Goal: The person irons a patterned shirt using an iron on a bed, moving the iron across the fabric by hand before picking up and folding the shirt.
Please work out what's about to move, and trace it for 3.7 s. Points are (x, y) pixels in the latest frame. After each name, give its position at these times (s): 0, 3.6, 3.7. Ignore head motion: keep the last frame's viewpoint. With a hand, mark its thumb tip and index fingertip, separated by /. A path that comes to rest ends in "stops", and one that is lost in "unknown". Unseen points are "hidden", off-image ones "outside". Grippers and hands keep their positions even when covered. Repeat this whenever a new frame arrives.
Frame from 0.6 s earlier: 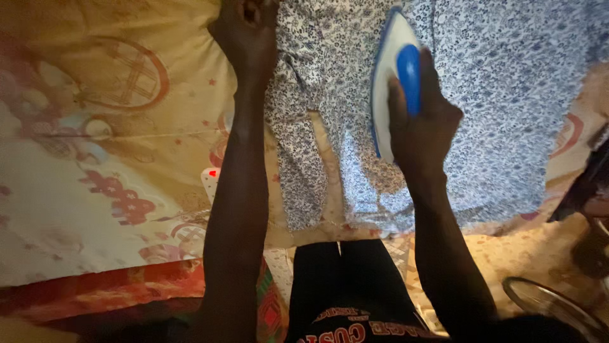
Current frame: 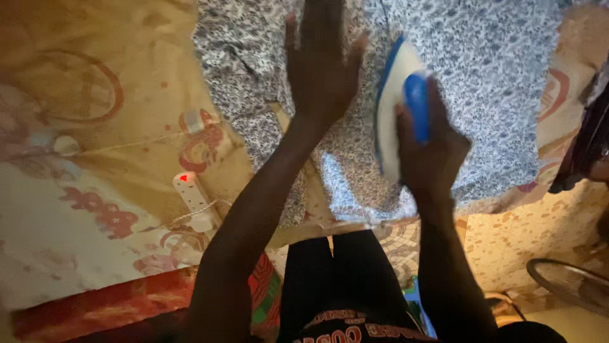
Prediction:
blue and white iron: (407, 107) (433, 24) (438, 6)
right hand: (397, 105)/(426, 76) (415, 29)/outside outside

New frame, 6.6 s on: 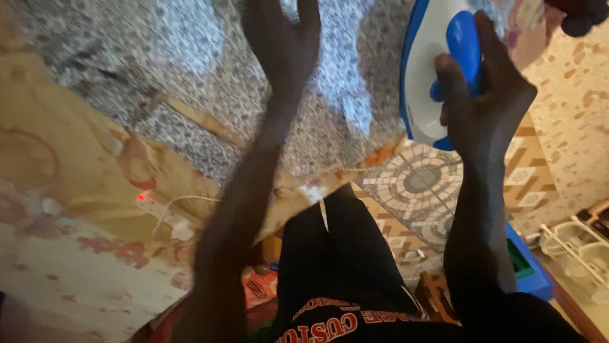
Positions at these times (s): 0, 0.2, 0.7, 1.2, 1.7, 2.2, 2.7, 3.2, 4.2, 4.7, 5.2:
blue and white iron: (447, 65) (455, 77) (451, 75) (427, 98) (432, 110) (455, 97) (452, 94) (439, 113) (383, 136) (380, 135) (375, 139)
blue floral patterned shirt: (247, 52) (247, 52) (306, 100) (337, 101) (354, 102) (347, 110) (338, 117) (346, 115) (352, 80) (357, 73) (381, 65)
right hand: (445, 65)/(476, 23) (455, 74)/(488, 35) (446, 77)/(470, 35) (419, 99)/(432, 62) (420, 114)/(439, 80) (446, 97)/(468, 62) (451, 95)/(471, 57) (432, 119)/(449, 82) (371, 148)/(380, 110) (366, 150)/(372, 110) (364, 159)/(365, 120)

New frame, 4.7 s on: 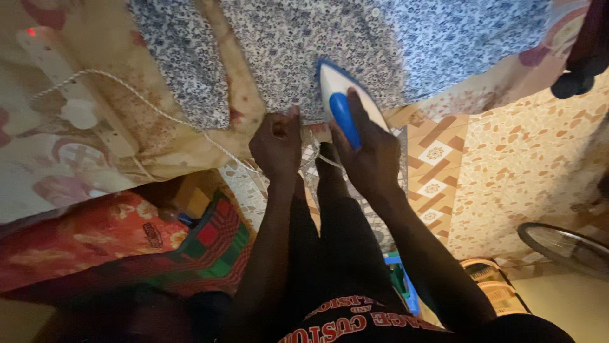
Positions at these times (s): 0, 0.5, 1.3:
blue and white iron: (348, 112) (341, 116) (438, 39)
blue floral patterned shirt: (347, 40) (372, 46) (297, 21)
left hand: (300, 113)/(288, 120) (291, 109)/(285, 113) (397, 4)/outside
right hand: (328, 123)/(352, 80) (322, 133)/(338, 91) (438, 18)/(466, 2)

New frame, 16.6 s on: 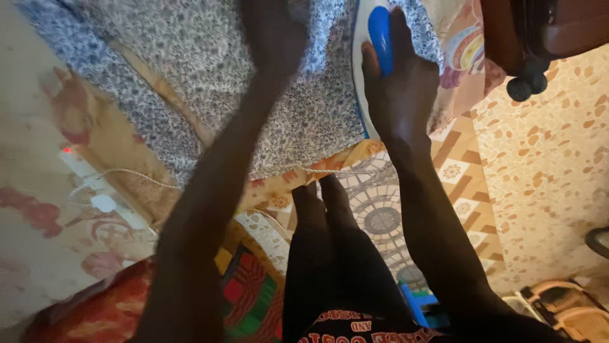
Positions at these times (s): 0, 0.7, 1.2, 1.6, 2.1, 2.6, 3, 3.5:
blue and white iron: (379, 52) (398, 65) (396, 63) (375, 102) (155, 78) outside outside outside
blue floral patterned shirt: (228, 57) (228, 57) (228, 57) (228, 57) (228, 57) outside outside outside
right hand: (364, 44)/(396, 5) (388, 56)/(423, 24) (386, 55)/(421, 24) (359, 103)/(400, 60) (139, 82)/(133, 22) outside outside outside

